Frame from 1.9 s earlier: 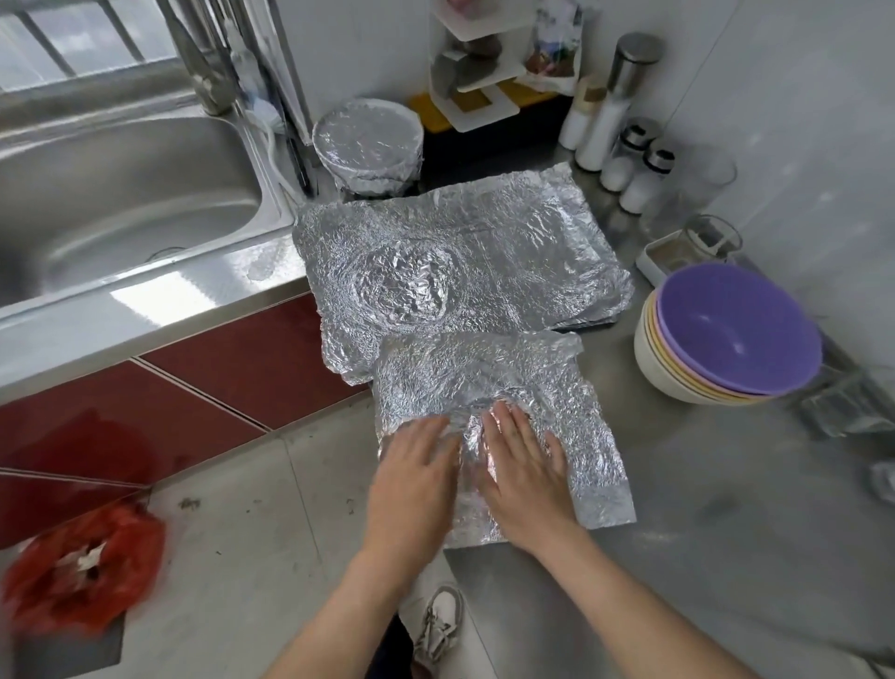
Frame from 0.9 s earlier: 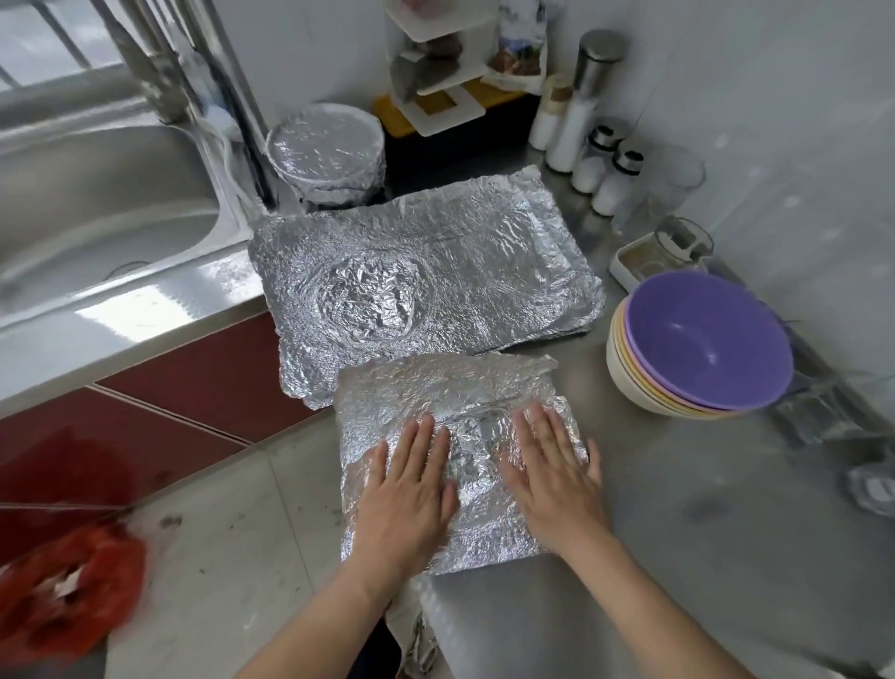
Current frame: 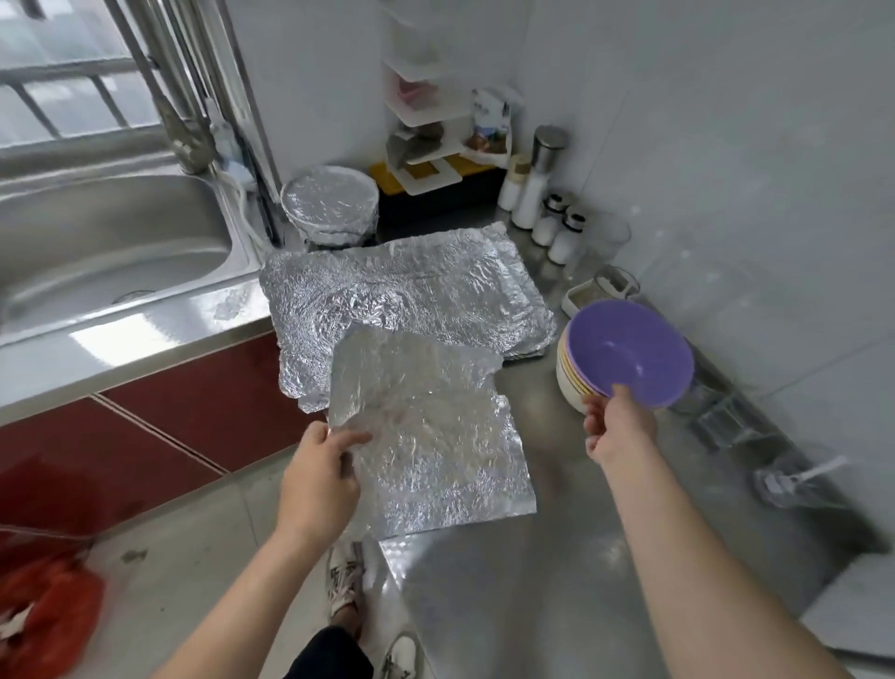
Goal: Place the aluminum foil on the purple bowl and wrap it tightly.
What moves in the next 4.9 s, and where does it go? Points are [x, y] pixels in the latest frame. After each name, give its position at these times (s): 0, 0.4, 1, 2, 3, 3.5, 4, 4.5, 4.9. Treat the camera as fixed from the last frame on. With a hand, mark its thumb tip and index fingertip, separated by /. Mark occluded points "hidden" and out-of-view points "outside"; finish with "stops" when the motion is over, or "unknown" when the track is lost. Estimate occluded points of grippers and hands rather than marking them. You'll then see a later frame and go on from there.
small aluminum foil sheet: [427, 431] [356, 314] [342, 325] [342, 325] [346, 327] [446, 178] [556, 317] [625, 261] [491, 389]
purple bowl: [629, 354] [629, 351] [510, 367] [497, 401] [505, 401] [518, 405] [518, 405] [495, 431] [472, 496]
stack of pink, yellow and white bowls: [572, 378] [572, 378] [572, 378] [667, 408] [722, 447] stops
left hand: [340, 453]/[367, 435] [333, 377]/[319, 358] [434, 351]/[447, 368] [430, 425]/[432, 418] [409, 434]/[404, 415] [370, 265]/[420, 230] [454, 410]/[511, 383] [424, 447]/[420, 430] [346, 367]/[368, 394]
right hand: [612, 390]/[584, 391] [611, 389]/[582, 391] [551, 419]/[553, 453] [644, 451]/[646, 431] [532, 442]/[525, 427] [531, 331]/[531, 350] [580, 342]/[572, 345] [662, 303]/[642, 331] [529, 459]/[502, 406]

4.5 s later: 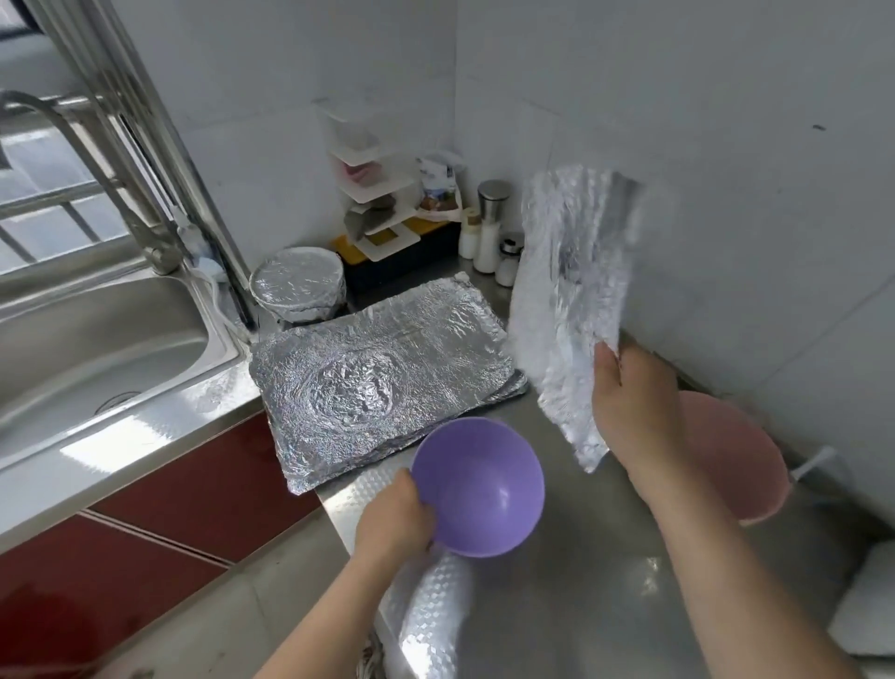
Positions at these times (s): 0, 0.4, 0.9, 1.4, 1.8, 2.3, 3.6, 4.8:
small aluminum foil sheet: [571, 301] [472, 441] [446, 500] [467, 508] [468, 501] [476, 492] [457, 485] [442, 503]
purple bowl: [478, 486] [466, 557] hidden hidden hidden hidden hidden hidden
left hand: [417, 510]/[412, 492] [326, 444]/[352, 466] [374, 537]/[336, 462] [450, 553]/[455, 505] [491, 571]/[487, 553] [477, 574]/[475, 556] [492, 571]/[477, 591] [489, 595]/[478, 585]
right hand: [609, 337]/[596, 366] [517, 508]/[483, 457] [511, 541]/[532, 472] [550, 527]/[563, 501] [559, 521]/[558, 500] [576, 487]/[578, 471] [524, 534]/[520, 546] [506, 580]/[504, 575]

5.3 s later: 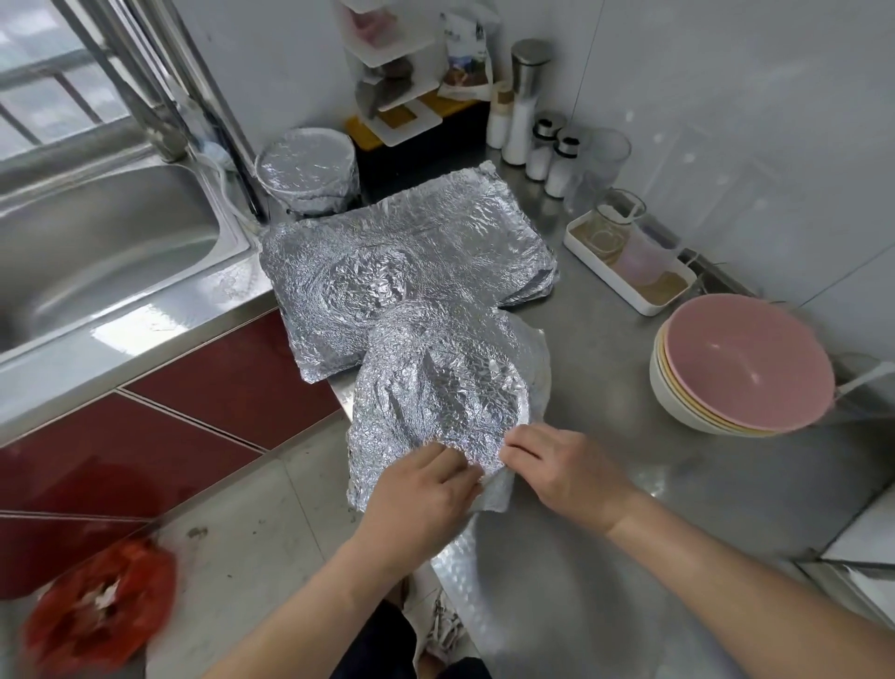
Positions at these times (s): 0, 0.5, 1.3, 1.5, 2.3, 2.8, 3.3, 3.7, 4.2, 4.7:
small aluminum foil sheet: [447, 392] [456, 400] [445, 407] [442, 409] [445, 408] [445, 413] [442, 411] [446, 409] [454, 406] [462, 408]
left hand: [480, 483]/[472, 478] [530, 483]/[517, 475] [480, 489]/[472, 494] [500, 485]/[490, 489] [488, 486]/[478, 485] [498, 482]/[496, 473] [487, 495]/[494, 471] [489, 488]/[486, 472] [500, 477]/[501, 453] [481, 492]/[486, 458]
right hand: [518, 454]/[512, 460] [558, 445]/[537, 445] [524, 462]/[511, 469] [538, 453]/[519, 449] [540, 455]/[519, 460] [524, 475]/[511, 467] [532, 460]/[513, 467] [497, 496]/[496, 483] [557, 445]/[537, 446] [497, 480]/[500, 469]

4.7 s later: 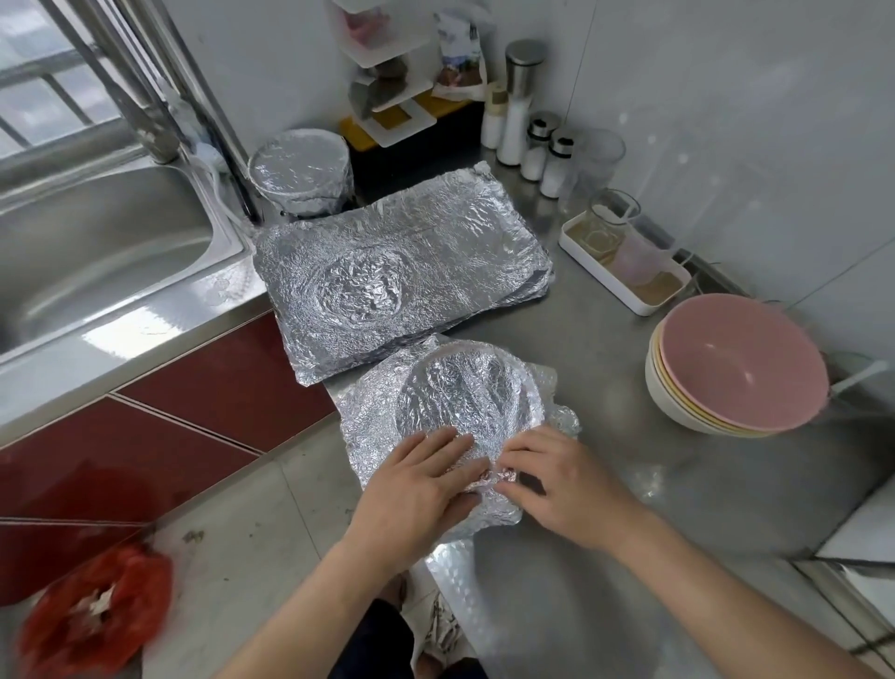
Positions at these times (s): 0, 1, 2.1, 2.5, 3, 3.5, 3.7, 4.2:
small aluminum foil sheet: [459, 410] [456, 402] [460, 405] [460, 402] [461, 408] [487, 426] [487, 426] [480, 419]
left hand: [478, 495]/[483, 461] [493, 465]/[494, 455] [475, 473]/[459, 484] [496, 476]/[491, 461] [483, 486]/[470, 481] [491, 443]/[484, 396] [492, 464]/[488, 440] [498, 491]/[486, 491]
right hand: [493, 483]/[497, 471] [542, 437]/[517, 426] [529, 453]/[517, 461] [521, 461]/[502, 446] [533, 459]/[516, 470] [541, 449]/[510, 419] [527, 454]/[517, 442] [531, 480]/[525, 481]

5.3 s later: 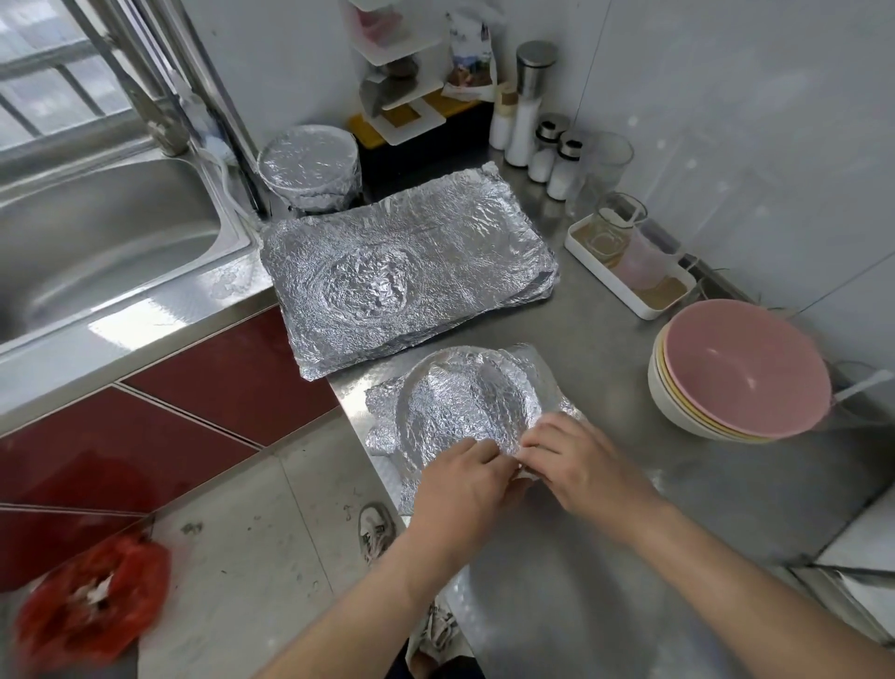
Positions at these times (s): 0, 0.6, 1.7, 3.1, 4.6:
small aluminum foil sheet: [468, 413] [466, 413] [484, 424] [476, 437] [466, 395]
left hand: [526, 473]/[505, 482] [509, 469]/[489, 486] [493, 429]/[474, 387] [415, 384]/[414, 402] [487, 474]/[485, 451]
right hand: [533, 465]/[523, 463] [521, 468]/[517, 466] [530, 419]/[527, 386] [516, 365]/[515, 368] [503, 384]/[498, 378]

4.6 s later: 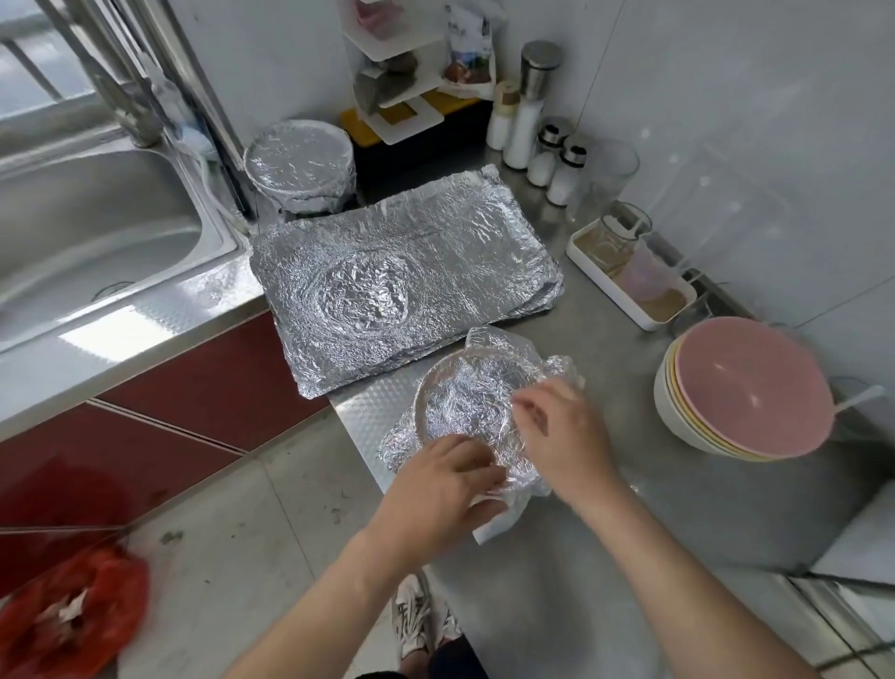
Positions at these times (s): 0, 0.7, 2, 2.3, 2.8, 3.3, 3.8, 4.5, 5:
small aluminum foil sheet: [480, 417] [476, 419] [459, 437] [460, 434] [462, 443] [465, 451] [463, 460] [467, 464] [468, 466]
left hand: [505, 501]/[500, 475] [496, 495]/[488, 502] [543, 476]/[534, 453] [546, 462]/[533, 444] [441, 407]/[418, 369] [440, 418]/[428, 384] [436, 408]/[438, 373] [458, 386]/[467, 360] [482, 380]/[478, 373]
right hand: [518, 407]/[512, 399] [526, 474]/[522, 485] [531, 444]/[517, 447] [543, 437]/[518, 450] [524, 399]/[518, 390] [522, 408]/[529, 378] [533, 430]/[525, 415] [525, 390]/[527, 383] [485, 363]/[468, 389]

